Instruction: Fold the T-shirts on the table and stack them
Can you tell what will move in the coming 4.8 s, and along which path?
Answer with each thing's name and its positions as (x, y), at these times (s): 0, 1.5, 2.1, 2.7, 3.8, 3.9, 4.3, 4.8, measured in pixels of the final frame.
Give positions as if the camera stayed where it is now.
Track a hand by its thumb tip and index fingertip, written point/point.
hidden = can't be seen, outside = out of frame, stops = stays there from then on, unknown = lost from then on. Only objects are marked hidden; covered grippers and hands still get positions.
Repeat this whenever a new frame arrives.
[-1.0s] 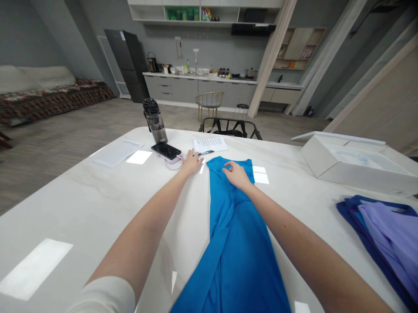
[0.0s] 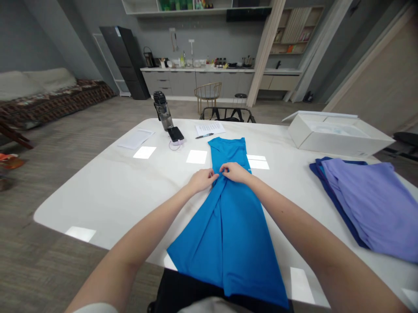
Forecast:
bright blue printed T-shirt: (230, 209) (237, 217) (239, 219) (240, 214) (240, 213) (240, 214) (241, 203) (233, 183)
left hand: (218, 176)/(214, 178) (222, 286)/(229, 272) (218, 312)/(226, 309) (201, 289)/(227, 294) (200, 287)/(218, 299) (204, 287)/(217, 297) (220, 230)/(220, 223) (224, 190)/(219, 189)
right hand: (225, 173)/(220, 173) (252, 269)/(237, 263) (249, 308)/(243, 293) (267, 306)/(247, 291) (295, 299)/(279, 290) (292, 298)/(281, 290) (281, 230)/(275, 227) (249, 191)/(256, 195)

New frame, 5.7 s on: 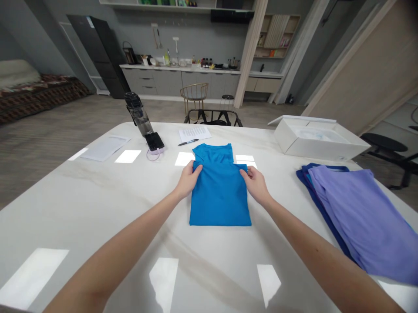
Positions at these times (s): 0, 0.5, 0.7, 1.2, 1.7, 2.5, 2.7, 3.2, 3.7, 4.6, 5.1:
bright blue printed T-shirt: (219, 189) (216, 175) (216, 172) (215, 176) (216, 174) (214, 170) (215, 164) (215, 169) (216, 173) (216, 174) (217, 208)
left hand: (203, 165)/(203, 164) (204, 149)/(201, 147) (199, 143)/(198, 140) (213, 150)/(214, 146) (212, 150)/(207, 144) (210, 171)/(216, 167) (215, 173)/(216, 167) (215, 189)/(214, 176) (199, 201)/(203, 190) (195, 198)/(192, 205) (193, 224)/(185, 228)
right hand: (241, 169)/(241, 173) (228, 150)/(229, 151) (229, 143)/(230, 145) (214, 149)/(212, 145) (220, 149)/(226, 144) (223, 168)/(217, 163) (218, 172)/(219, 165) (221, 186)/(223, 174) (238, 200)/(235, 190) (240, 196)/(242, 202) (243, 223)/(253, 229)

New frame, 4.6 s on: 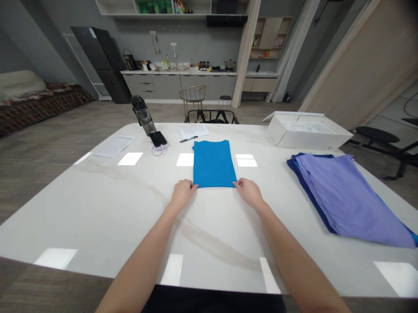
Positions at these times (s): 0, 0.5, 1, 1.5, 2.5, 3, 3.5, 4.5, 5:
bright blue printed T-shirt: (214, 163) (215, 190) (215, 191) (216, 187) outside (404, 260) (348, 198) (314, 200) (161, 205)
stack of folded purple and blue T-shirts: (341, 196) (341, 196) (341, 196) (341, 196) (341, 196) (341, 196) (341, 196) (276, 212) (197, 205)
left hand: (196, 185)/(193, 191) (195, 202)/(188, 207) (201, 160)/(197, 155) (206, 157)/(203, 158) unknown
right hand: (235, 182)/(238, 187) (237, 201)/(246, 207) (226, 160)/(227, 154) (229, 158)/(229, 156) unknown

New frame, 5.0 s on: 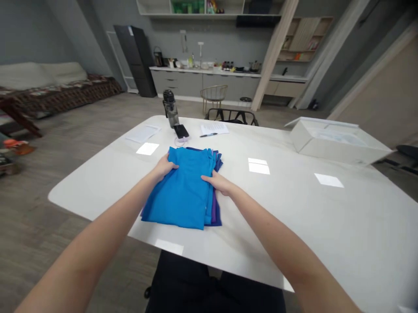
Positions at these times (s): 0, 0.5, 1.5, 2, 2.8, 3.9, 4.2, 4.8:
bright blue printed T-shirt: (182, 190) (125, 173) (228, 163) (240, 170) (242, 172) (247, 169) (241, 171) (247, 133)
stack of folded purple and blue T-shirts: (212, 196) (150, 178) (119, 171) stops
left hand: (180, 167)/(178, 156) (120, 149)/(114, 141) (262, 154)/(265, 152) (223, 159)/(222, 153) (217, 166)/(224, 170) (225, 139)/(223, 134) (228, 138)/(224, 134) (207, 84)/(205, 94)

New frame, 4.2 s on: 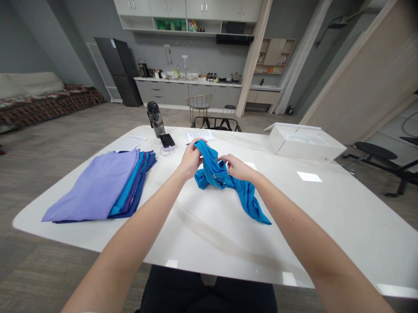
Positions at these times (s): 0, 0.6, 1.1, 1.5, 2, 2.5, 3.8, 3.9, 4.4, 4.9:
bright blue printed T-shirt: (223, 176) (223, 141) (220, 185) (222, 181) (255, 121) (224, 193) (222, 193) (222, 193) (224, 191) (226, 193)
left hand: (208, 146)/(205, 143) (183, 100)/(184, 108) (204, 159)/(203, 163) (201, 153)/(199, 157) outside/(158, 1) (213, 128)/(208, 131) (197, 158)/(195, 153) (190, 160)/(188, 156) (172, 158)/(172, 158) (206, 159)/(204, 155)
right hand: (225, 173)/(218, 164) (254, 113)/(255, 115) (240, 182)/(239, 180) (247, 162)/(247, 164) outside (266, 135)/(266, 135) (261, 168)/(265, 167) (266, 172)/(271, 172) (279, 170)/(280, 171) (248, 160)/(250, 159)

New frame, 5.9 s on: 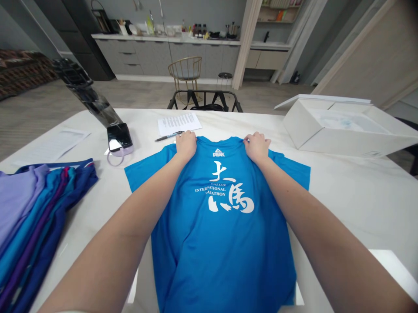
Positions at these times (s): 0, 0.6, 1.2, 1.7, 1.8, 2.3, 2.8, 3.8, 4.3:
bright blue printed T-shirt: (222, 216) (220, 218) (220, 241) (226, 293) (223, 298) outside outside outside outside
left hand: (195, 138)/(195, 138) (216, 186)/(214, 171) (212, 307)/(209, 272) outside outside outside outside outside outside
right hand: (245, 140)/(245, 141) (223, 184)/(223, 171) (254, 285)/(249, 270) outside outside outside outside outside outside

